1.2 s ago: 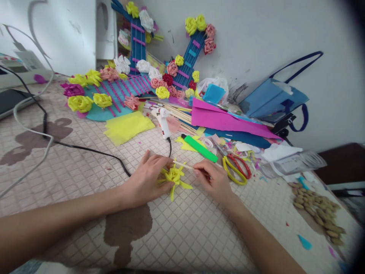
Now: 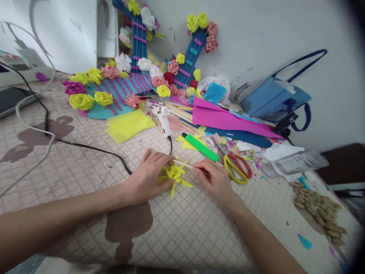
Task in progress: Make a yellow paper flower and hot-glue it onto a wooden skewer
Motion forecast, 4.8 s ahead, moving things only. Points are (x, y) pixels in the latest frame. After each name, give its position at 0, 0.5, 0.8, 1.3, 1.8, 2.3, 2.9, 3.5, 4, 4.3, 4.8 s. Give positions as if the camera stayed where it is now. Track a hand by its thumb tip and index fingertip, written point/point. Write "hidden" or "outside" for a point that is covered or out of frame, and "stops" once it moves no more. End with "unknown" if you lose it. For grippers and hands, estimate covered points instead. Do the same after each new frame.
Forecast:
wooden skewer: (193, 167) (193, 168) (193, 168) (193, 168) (192, 169) (191, 170) (191, 169) (187, 191) stops
left hand: (172, 180)/(176, 165) (172, 179)/(176, 162) (171, 181)/(176, 163) (171, 176)/(177, 161) (170, 178)/(176, 162) (170, 178)/(176, 162) (170, 171)/(176, 156) (169, 198)/(175, 185) (170, 191)/(174, 192) stops
right hand: (197, 170)/(193, 172) (197, 170)/(193, 172) (197, 170)/(194, 172) (196, 171)/(193, 172) (195, 172)/(192, 173) (195, 172)/(192, 173) (195, 172)/(192, 171) (188, 192)/(189, 193) (186, 193)/(187, 198) stops

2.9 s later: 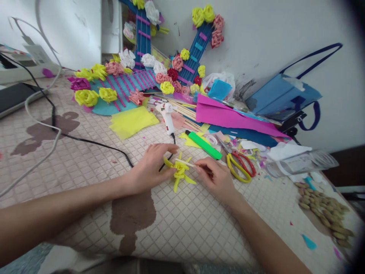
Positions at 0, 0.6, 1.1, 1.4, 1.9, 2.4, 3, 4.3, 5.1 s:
wooden skewer: (194, 166) (189, 187) (190, 189) (189, 190) (189, 190) (192, 190) (198, 190) stops
left hand: (173, 167)/(179, 153) (172, 194)/(178, 182) (173, 187)/(177, 188) (174, 187)/(178, 189) (174, 186)/(179, 187) (174, 185)/(176, 188) stops
right hand: (198, 169)/(195, 168) (191, 188)/(191, 190) (188, 190)/(190, 194) (188, 190)/(190, 195) (189, 190)/(190, 195) (180, 195)/(183, 188) (179, 186)/(182, 190) (181, 189)/(181, 191) (182, 190)/(180, 189)

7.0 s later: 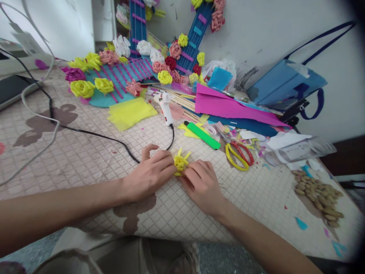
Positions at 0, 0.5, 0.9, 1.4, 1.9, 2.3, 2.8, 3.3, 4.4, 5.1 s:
yellow paper flower: (180, 163) (179, 163) (178, 163) (178, 162) (160, 129) (144, 132) stops
wooden skewer: (198, 180) (198, 179) (195, 180) (219, 180) (203, 150) stops
white hot glue gun: (165, 106) (165, 106) (165, 106) (165, 106) (165, 106) (165, 106) (173, 105) (176, 146) stops
left hand: (174, 171)/(174, 173) (174, 171)/(174, 172) (172, 169)/(173, 172) (172, 167)/(171, 171) (151, 136)/(153, 139) (136, 137)/(139, 140) (135, 136)/(139, 140) (135, 134)/(139, 139) (137, 135)/(139, 139) (138, 136)/(139, 139)
right hand: (182, 175)/(183, 180) (181, 175)/(183, 178) (196, 182)/(192, 182) (228, 188)/(225, 187) (206, 154)/(206, 153) (172, 126)/(175, 119) (171, 120)/(172, 122) (175, 157)/(176, 159) (173, 156)/(178, 160) (176, 156)/(180, 160)

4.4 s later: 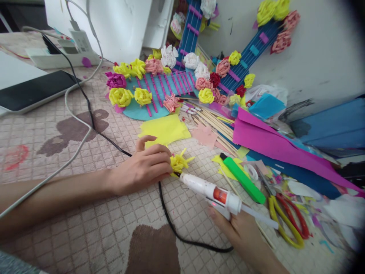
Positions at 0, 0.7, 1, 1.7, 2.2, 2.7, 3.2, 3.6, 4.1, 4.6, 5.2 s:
yellow paper flower: (178, 163) (179, 162) (179, 160) (180, 159) (178, 159) (179, 159) (177, 159) (178, 159) (179, 159) (182, 169) (197, 181)
white hot glue gun: (214, 195) (218, 195) (221, 198) (235, 178) (216, 143) (217, 148) stops
left hand: (171, 170)/(172, 174) (172, 170)/(171, 172) (173, 168)/(171, 170) (173, 167)/(175, 155) (172, 166)/(174, 155) (172, 166)/(174, 155) (172, 165)/(174, 155) (173, 168)/(177, 156) (174, 167)/(177, 156) (176, 175)/(181, 164) (189, 186)/(196, 174)
right hand: (210, 207)/(213, 212) (214, 208)/(216, 214) (214, 210)/(214, 213) (225, 193)/(221, 186) (213, 154)/(213, 150) (223, 161)/(228, 155) (184, 169)/(185, 163) (183, 169)/(183, 162) (191, 175)/(190, 167) (200, 183)/(195, 178) (254, 193)/(232, 190)

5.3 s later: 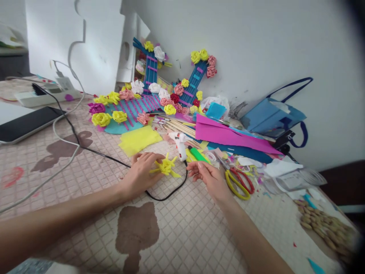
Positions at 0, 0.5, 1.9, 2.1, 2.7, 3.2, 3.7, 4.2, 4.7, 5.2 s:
wooden skewer: (205, 181) (205, 181) (207, 169) (209, 167) (187, 166) (180, 173) (176, 173) (180, 170) (178, 170) (183, 169)
right hand: (199, 164)/(190, 166) (209, 159)/(206, 170) (206, 169)/(207, 165) (209, 166)/(208, 162) (187, 169)/(185, 167) (175, 172)/(176, 169) (175, 176)/(175, 174) (182, 171)/(181, 173) (180, 172)/(179, 174) (184, 171)/(182, 169)

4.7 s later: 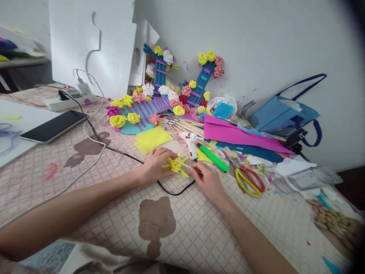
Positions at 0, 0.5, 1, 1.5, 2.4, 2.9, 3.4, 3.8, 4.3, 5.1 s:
wooden skewer: (190, 167) (195, 167) (198, 164) (208, 162) (207, 157) (207, 160) (206, 161) (204, 165) (203, 165) (193, 171)
left hand: (175, 171)/(177, 160) (172, 168)/(176, 160) (172, 168)/(176, 160) (169, 164)/(174, 156) (167, 163)/(172, 156) (166, 164)/(173, 156) (167, 165)/(173, 157) (167, 165)/(173, 157) (169, 169)/(175, 160) (169, 171)/(176, 163)
right hand: (192, 169)/(191, 172) (196, 169)/(193, 167) (201, 167)/(197, 166) (204, 164)/(206, 164) (207, 161)/(205, 163) (208, 162)/(204, 164) (205, 164)/(208, 170) (198, 166)/(199, 163) (200, 165)/(201, 168) (189, 170)/(187, 172)

